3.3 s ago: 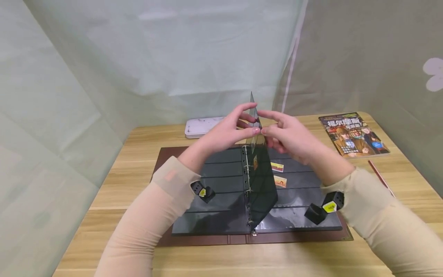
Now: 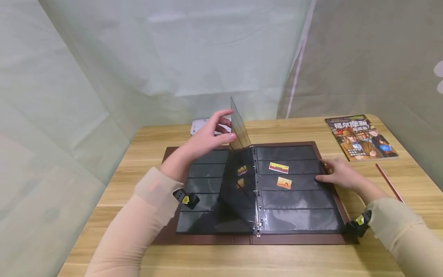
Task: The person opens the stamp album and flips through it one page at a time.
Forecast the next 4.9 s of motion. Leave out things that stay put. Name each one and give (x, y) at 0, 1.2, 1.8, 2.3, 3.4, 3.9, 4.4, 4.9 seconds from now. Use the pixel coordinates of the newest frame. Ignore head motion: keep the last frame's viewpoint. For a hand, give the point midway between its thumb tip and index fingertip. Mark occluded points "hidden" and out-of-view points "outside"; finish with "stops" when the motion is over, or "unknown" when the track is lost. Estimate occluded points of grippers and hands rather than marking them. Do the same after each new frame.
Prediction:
black stamp album page: (237, 171) (220, 176) (217, 181) (217, 186) stops
left hand: (226, 123) (193, 139) (183, 152) (183, 168) (184, 175) stops

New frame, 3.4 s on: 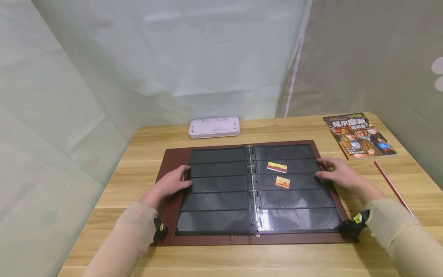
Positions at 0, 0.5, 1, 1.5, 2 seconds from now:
right hand: (310, 167) (311, 165) (312, 163) (313, 162) (314, 154)

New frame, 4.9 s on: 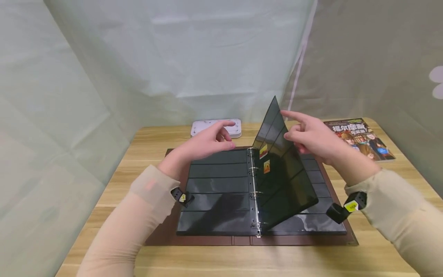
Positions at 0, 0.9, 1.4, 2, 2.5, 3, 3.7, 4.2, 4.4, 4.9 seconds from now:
black album page with yellow-orange stamps: (281, 172) (274, 172) (269, 172) (267, 171) (266, 171) (267, 171) (263, 170) stops
left hand: (228, 134) (249, 126) (250, 124) (252, 123) (253, 124) (257, 123) stops
right hand: (275, 122) (263, 122) (256, 122) (255, 121) (254, 122) (256, 122) (258, 125) stops

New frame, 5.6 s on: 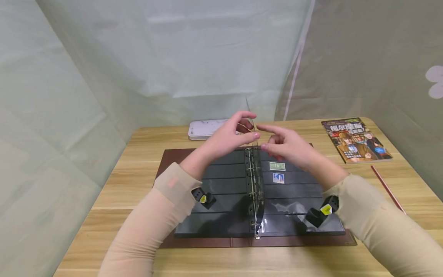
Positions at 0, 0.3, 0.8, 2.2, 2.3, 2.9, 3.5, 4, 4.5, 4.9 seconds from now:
black album page with yellow-orange stamps: (257, 171) (253, 170) (247, 168) (228, 173) (227, 173) (221, 177) (218, 178) (217, 182) (216, 185) (216, 187)
right hand: (252, 136) (261, 140) (279, 148) (304, 166) (305, 167) (309, 174) stops

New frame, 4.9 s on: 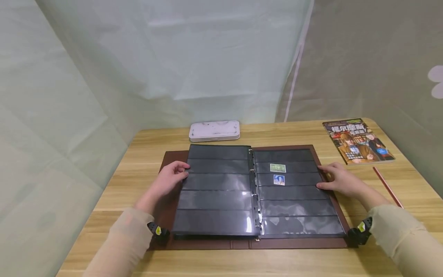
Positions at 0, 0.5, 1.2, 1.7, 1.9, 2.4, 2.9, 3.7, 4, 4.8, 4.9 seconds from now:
left hand: (180, 171) (180, 176) (180, 177) (181, 180) stops
right hand: (310, 176) (310, 176) (311, 176) (311, 176) (310, 176) (310, 172) (310, 170) (309, 168) (309, 167) (311, 164) (311, 163)

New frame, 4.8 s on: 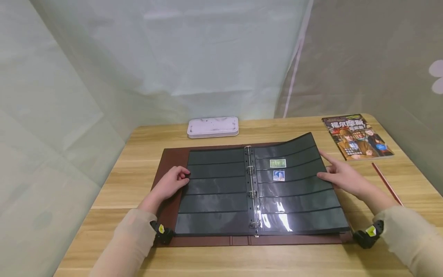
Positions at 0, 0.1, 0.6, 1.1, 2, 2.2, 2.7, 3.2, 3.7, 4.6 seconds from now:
black album page with green and blue stamps: (296, 185) (297, 185) (298, 182) (298, 179) (291, 175) (290, 174) (284, 171) (281, 170) (279, 169) (269, 168)
right hand: (311, 161) (310, 160) (312, 153) (309, 145) (299, 134) (294, 133) (284, 127) (276, 121) (272, 119) (258, 118)

